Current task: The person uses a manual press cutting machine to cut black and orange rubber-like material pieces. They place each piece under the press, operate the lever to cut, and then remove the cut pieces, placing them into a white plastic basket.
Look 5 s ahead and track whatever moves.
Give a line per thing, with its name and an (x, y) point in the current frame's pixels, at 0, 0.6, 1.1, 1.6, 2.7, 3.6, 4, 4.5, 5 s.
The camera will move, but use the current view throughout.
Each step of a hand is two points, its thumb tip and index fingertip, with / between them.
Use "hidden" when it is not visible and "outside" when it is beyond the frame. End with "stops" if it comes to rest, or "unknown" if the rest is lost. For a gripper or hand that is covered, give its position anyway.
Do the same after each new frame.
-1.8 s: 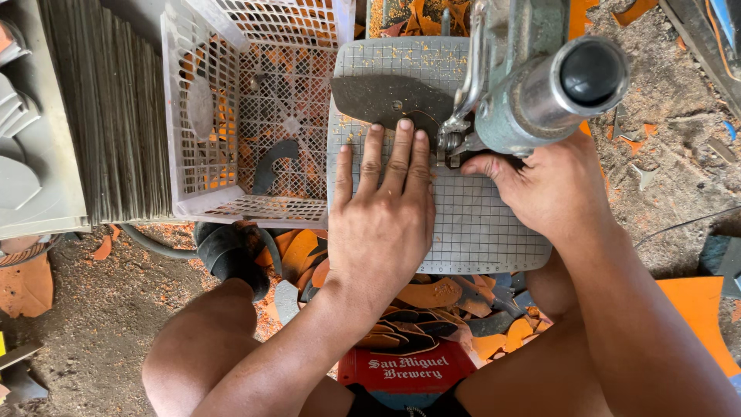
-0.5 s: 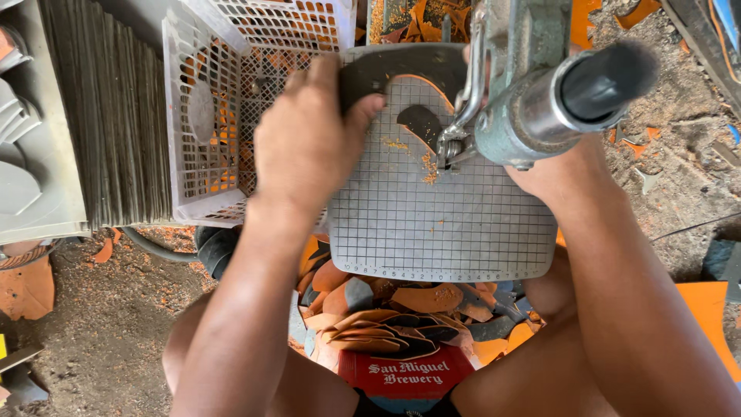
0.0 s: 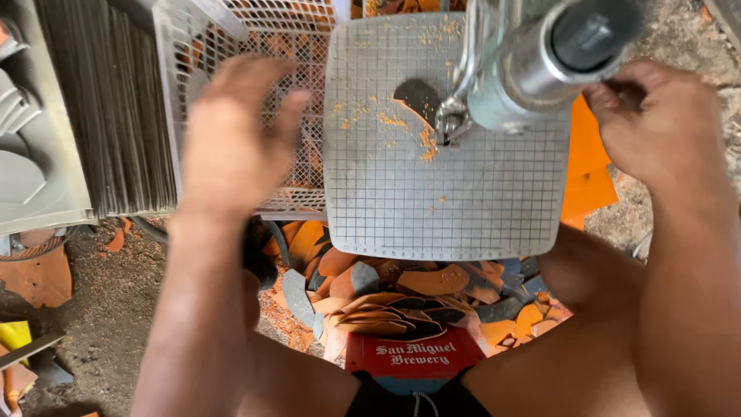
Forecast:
small black rubber offcut: (418, 98) outside hidden hidden hidden hidden hidden hidden hidden
black curved rubber piece: hidden hidden (379, 328) (436, 202) (434, 165) (439, 160) (444, 162) (444, 162) (438, 165)
left hand: (300, 100)/(289, 67) (389, 18)/outside (297, 107)/(292, 86) (383, 236)/(382, 186) (398, 187)/(388, 136) (424, 198)/(394, 163) (435, 195)/(404, 173) (441, 199)/(412, 167) (405, 224)/(404, 174)
right hand: (586, 98)/(597, 86) (429, 244)/(425, 227) (413, 315)/(388, 287) (485, 232)/(493, 191) (496, 194)/(480, 169) (511, 151)/(513, 130) (503, 127)/(511, 105) (480, 181)/(501, 157) (461, 190)/(478, 153)

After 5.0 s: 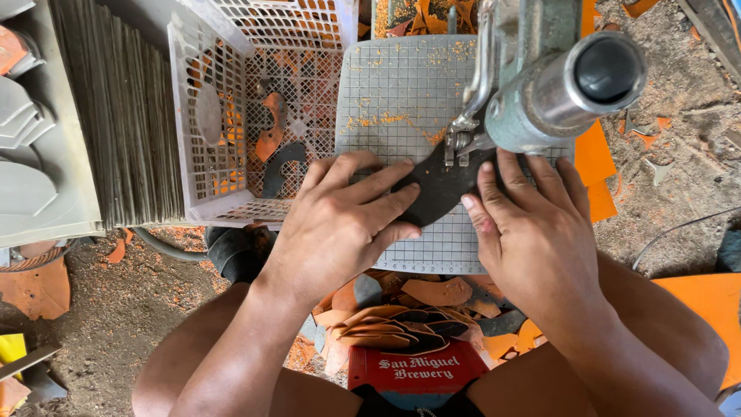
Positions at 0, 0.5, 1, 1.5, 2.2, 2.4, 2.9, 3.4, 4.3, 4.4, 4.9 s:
black curved rubber piece: (446, 180) (451, 161) (448, 144) (447, 143) (443, 134) (442, 133) (436, 125) (432, 121) (424, 110) (423, 110) (417, 106)
left hand: (413, 237)/(413, 189) (444, 239)/(427, 196) (466, 231)/(445, 194) (417, 244)/(422, 173) (393, 230)/(428, 166) (394, 228)/(429, 162) (399, 217)/(436, 150) (401, 212)/(436, 145) (401, 204)/(434, 141) unknown
right hand: (468, 204)/(484, 169) (475, 188)/(486, 150) (480, 176)/(481, 149) (439, 235)/(459, 210) (453, 225)/(472, 196) (455, 221)/(473, 190) (467, 210)/(478, 177) (475, 200)/(485, 169) (479, 177)/(489, 146) (479, 174)/(490, 143) (477, 162)/(492, 143)

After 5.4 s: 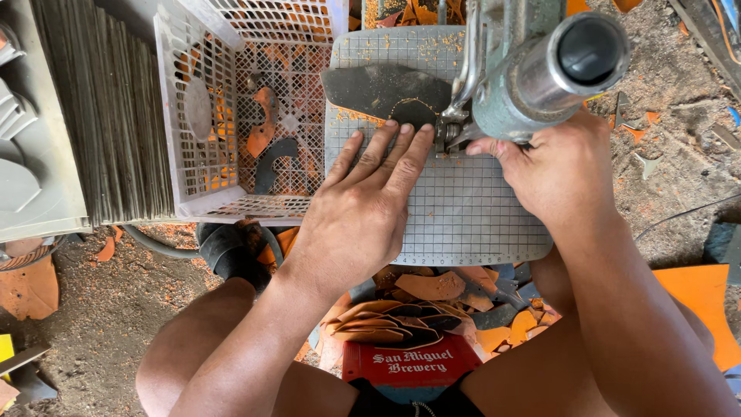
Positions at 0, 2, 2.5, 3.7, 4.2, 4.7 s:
black curved rubber piece: (403, 95) hidden (259, 139) stops
right hand: (488, 137)/(479, 135) (499, 208)/(504, 199) (424, 291)/(416, 275) (496, 208)/(487, 157) (496, 194)/(493, 149) (499, 190)/(494, 150)

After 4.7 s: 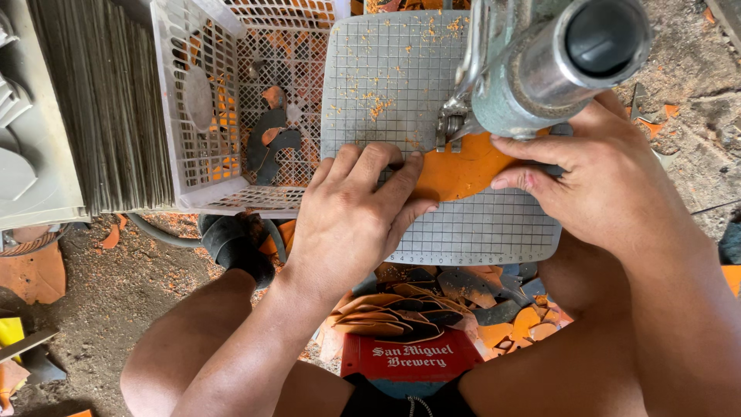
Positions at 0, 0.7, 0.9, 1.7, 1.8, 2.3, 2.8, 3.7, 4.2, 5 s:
orange curved rubber piece: (465, 169) (465, 168) (464, 165) (452, 160) (452, 160) (445, 156) (451, 154) (446, 148) (449, 134) (450, 125)
left hand: (430, 208)/(419, 158) (430, 209)/(418, 161) (425, 205)/(413, 154) (398, 165)/(397, 114) (395, 160)/(395, 108) (396, 138)/(384, 85) (444, 215)/(410, 159) (447, 195)/(407, 131) (429, 171)/(411, 107) (423, 142)/(424, 82)
right hand: (503, 186)/(499, 144) (504, 185)/(501, 139) (497, 187)/(497, 140) (464, 199)/(492, 156) (462, 197)/(490, 156) (446, 196)/(489, 159) (520, 199)/(504, 169) (474, 233)/(481, 183) (448, 229)/(468, 179) (424, 209)/(455, 169)

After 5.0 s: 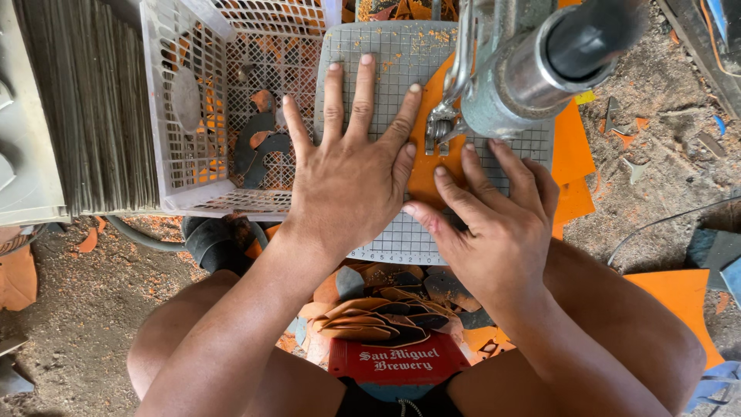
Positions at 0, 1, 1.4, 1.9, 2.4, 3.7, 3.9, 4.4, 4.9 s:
orange curved rubber piece: (438, 130) (435, 115) (439, 106) (442, 100) (445, 95) (445, 76) (436, 64) (333, 68) (250, 164)
left hand: (412, 146)/(413, 88) (441, 199)/(416, 148) (430, 193)/(416, 137) (421, 181)/(419, 122) (419, 171)/(418, 112) (420, 153)/(422, 92) (417, 134)/(425, 84) (297, 101)/(267, 79) (215, 155)/(187, 144)
right hand: (413, 210)/(442, 172) (460, 199)/(466, 145) (454, 199)/(463, 142) (449, 192)/(460, 141) (450, 187)/(461, 139) (455, 162)/(456, 124) (455, 162)/(457, 125) (486, 142)/(488, 129) (543, 158)/(551, 128)

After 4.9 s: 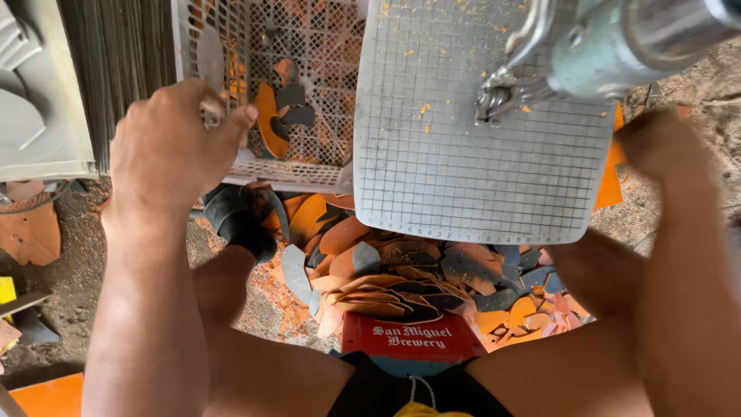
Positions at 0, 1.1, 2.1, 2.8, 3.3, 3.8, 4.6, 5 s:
black curved rubber piece: hidden hidden (540, 191) (493, 178) (494, 150) (488, 146) (491, 137) (490, 134)
left hand: (244, 116)/(215, 103) (281, 134)/(253, 103) (431, 211)/(413, 200) (446, 218)/(438, 175) (454, 195)/(443, 159) (456, 188)/(444, 152) (430, 152)/(426, 110) (426, 131)/(421, 81)
right hand: (583, 141)/(595, 109) (415, 277)/(397, 249) (575, 222)/(628, 203) (556, 209)/(551, 159) (543, 165)/(553, 116) (547, 160)/(558, 117) (506, 178)/(546, 135) (491, 176)/(541, 145)

